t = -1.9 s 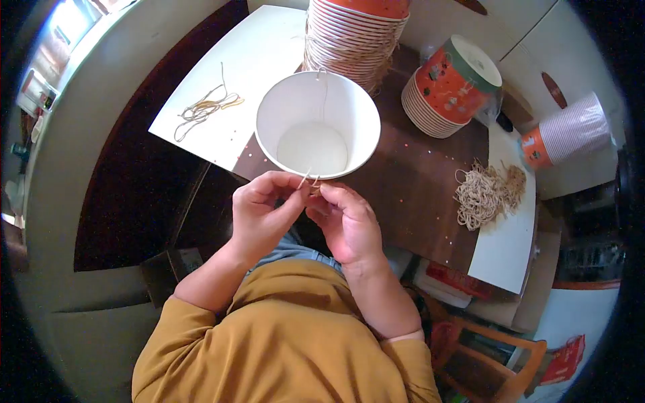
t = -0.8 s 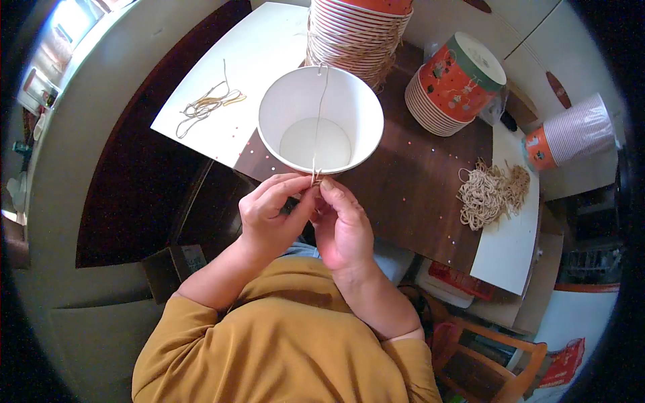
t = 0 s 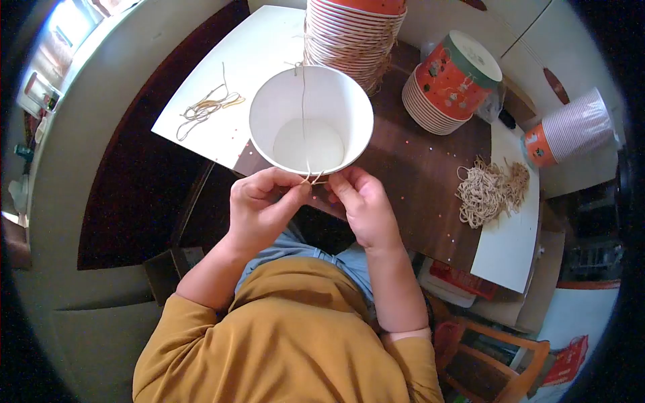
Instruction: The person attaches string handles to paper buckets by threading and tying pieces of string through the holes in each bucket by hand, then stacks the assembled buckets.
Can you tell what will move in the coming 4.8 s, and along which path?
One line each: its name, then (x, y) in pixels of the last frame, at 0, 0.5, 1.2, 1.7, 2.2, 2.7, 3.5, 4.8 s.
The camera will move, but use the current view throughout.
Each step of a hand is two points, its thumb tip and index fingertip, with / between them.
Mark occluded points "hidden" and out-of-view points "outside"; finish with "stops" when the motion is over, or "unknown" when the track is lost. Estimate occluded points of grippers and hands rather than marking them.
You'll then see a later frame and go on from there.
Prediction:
orange paper bucket: (310, 122) (332, 116) (336, 112) (350, 116) hidden outside outside outside
orange paper bucket: (459, 76) (459, 76) (459, 76) (459, 76) (459, 76) (459, 76) (477, 38) (379, 158)
piece of beige string: (307, 164) (315, 147) (347, 129) (281, 124) outside hidden hidden hidden
left hand: (305, 188)/(305, 185) (304, 166)/(302, 167) (274, 168)/(276, 176) (233, 134)/(248, 114) unknown
right hand: (332, 171)/(321, 175) (344, 178)/(356, 164) (315, 176)/(321, 161) (393, 88)/(393, 85) unknown

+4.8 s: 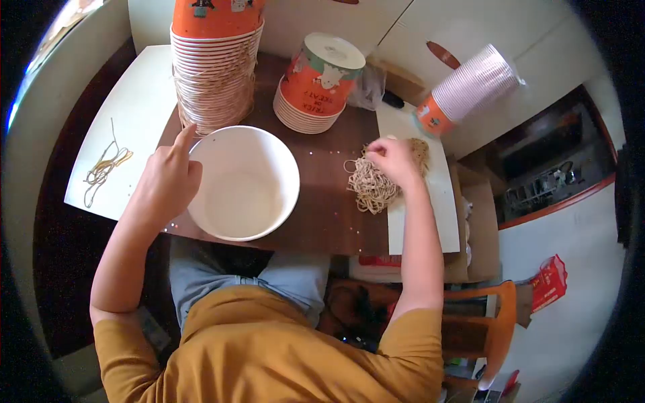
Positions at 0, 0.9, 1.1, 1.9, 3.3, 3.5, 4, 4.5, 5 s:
orange paper bucket: (243, 183) (248, 188) (248, 188) (254, 183) (230, 192) (230, 192) (230, 192) (230, 192) (253, 190)
piece of beige string: hidden (371, 133) (392, 133) hidden (385, 107) (306, 44) (274, 141) (231, 157) (237, 161)
left hand: (188, 162)/(190, 129) (178, 155)/(182, 139) (191, 171)/(195, 153) (210, 169)/(221, 138) (318, 48)/(308, 65) outside (266, 152)/(248, 148) (223, 167)/(221, 163) (209, 171)/(213, 155)
right hand: (369, 154)/(370, 151) (389, 118)/(386, 117) (427, 92)/(421, 92) (296, 152)/(298, 148) (342, 20)/(326, 22) (375, 140)/(368, 133) (261, 151)/(248, 118) (238, 162)/(235, 155) (235, 157)/(238, 162)

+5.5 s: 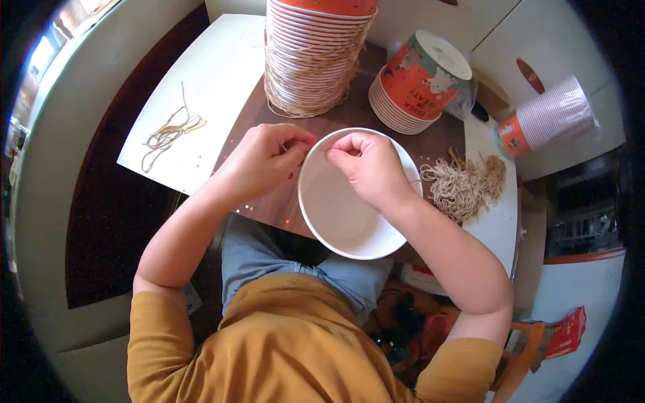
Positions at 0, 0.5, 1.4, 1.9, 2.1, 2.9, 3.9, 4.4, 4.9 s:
orange paper bucket: (358, 193) (359, 196) (363, 198) (364, 200) (362, 195) (363, 140) (362, 166) (363, 166) (325, 148)
piece of beige string: (412, 181) (411, 181) (413, 184) (413, 184) (338, 167) (362, 239) (319, 225) (342, 216) (315, 212)
left hand: (305, 147)/(311, 144) (309, 155)/(315, 149) (309, 159)/(318, 153) (310, 158)/(317, 155) (296, 154)/(299, 155) (318, 177)/(327, 177) (323, 221)/(331, 211) (326, 223)/(333, 220) (310, 217)/(300, 202)
right hand: (329, 153)/(330, 159) (324, 154)/(324, 161) (328, 157)/(331, 166) (322, 160)/(325, 165) (336, 180)/(344, 159) (370, 192)/(380, 180) (350, 230)/(353, 220) (343, 229)/(350, 218) (324, 219)/(308, 207)

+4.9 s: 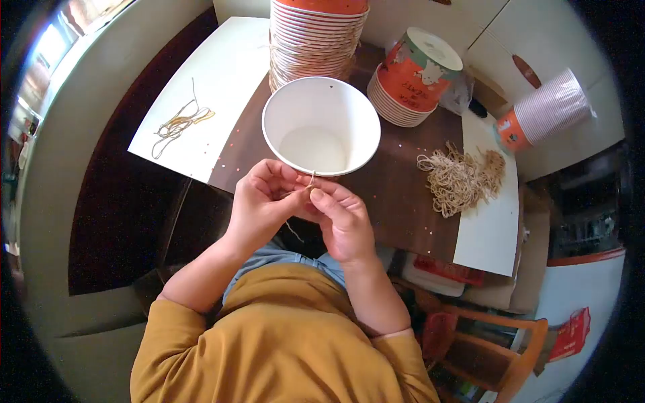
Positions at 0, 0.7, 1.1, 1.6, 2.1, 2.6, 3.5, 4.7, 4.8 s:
orange paper bucket: (321, 127) (319, 125) (318, 125) (319, 125) (320, 126) (314, 125) (321, 129) (349, 136) (349, 136)
piece of beige string: (310, 184) (314, 179) (313, 177) (312, 177) (313, 178) (314, 176) (310, 206) (379, 131) (374, 140)
left hand: (306, 189)/(297, 176) (299, 184)/(291, 181) (304, 188)/(300, 181) (306, 190)/(305, 180) (301, 190)/(297, 185) (297, 187)/(291, 182) (285, 246)/(289, 246) (307, 132)/(286, 163) (309, 132)/(289, 163)
right hand: (318, 190)/(304, 179) (320, 183)/(311, 176) (321, 180)/(309, 174) (322, 182)/(313, 175) (328, 177)/(321, 177) (335, 168)/(342, 174) (319, 176)/(319, 173) (429, 121)/(427, 132) (421, 137)/(425, 133)

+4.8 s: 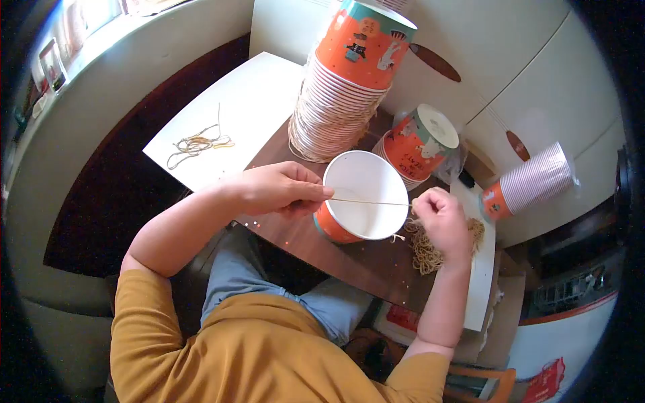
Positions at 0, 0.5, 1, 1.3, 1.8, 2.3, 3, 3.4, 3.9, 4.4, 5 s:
orange paper bucket: (361, 198) (361, 198) (360, 197) (369, 215) (372, 221) (373, 221) (358, 214) (370, 223) (359, 224) (347, 232) (350, 188)
piece of beige string: (378, 204) (356, 189) (385, 215) (357, 188) (410, 223) (409, 220) (379, 217) (402, 198) (361, 213) (319, 261) (331, 222)
left hand: (333, 189)/(311, 210) (360, 185)/(345, 199) (345, 159)/(339, 150) (339, 192)/(341, 185) (325, 189)/(326, 183) (331, 199)/(335, 193) (322, 232)/(325, 233) (338, 248)/(340, 242) (319, 249)/(320, 244) (310, 258)/(313, 254) (326, 226)/(325, 222)
right hand: (414, 205)/(417, 202) (353, 193)/(350, 185) (369, 178)/(370, 177) (357, 189)/(357, 192) (348, 198)/(350, 203) (341, 198)/(343, 201) (349, 263)/(357, 252) (333, 232)/(338, 226) (333, 248)/(333, 240) (319, 276)/(326, 271) (342, 239)/(349, 230)

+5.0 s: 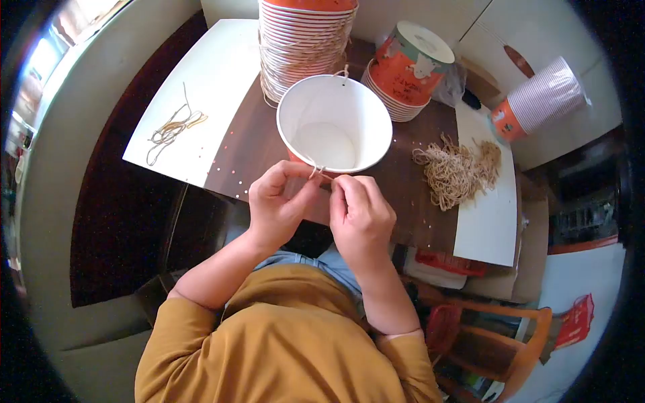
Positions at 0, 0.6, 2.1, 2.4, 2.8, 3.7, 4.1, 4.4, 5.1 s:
orange paper bucket: (334, 126) (301, 113) (316, 112) (325, 114) (333, 115) (335, 115) (333, 116) (311, 115) (300, 131)
piece of beige string: (319, 171) (297, 112) (297, 116) (317, 114) (325, 116) (329, 109) (326, 113) (293, 102) (327, 151)
left hand: (315, 177)/(313, 172) (286, 162)/(282, 164) (298, 170)/(300, 160) (308, 171)/(307, 157) (313, 165)/(311, 160) (310, 166)/(338, 150) (304, 161)/(316, 153) (309, 163)/(313, 157) (317, 148)/(306, 146)
right hand: (337, 188)/(342, 177) (301, 167)/(292, 160) (326, 164)/(315, 161) (326, 162)/(315, 158) (329, 162)/(319, 160) (337, 164)/(325, 159) (341, 165)/(331, 165) (341, 160)/(330, 156) (325, 165)/(334, 153)

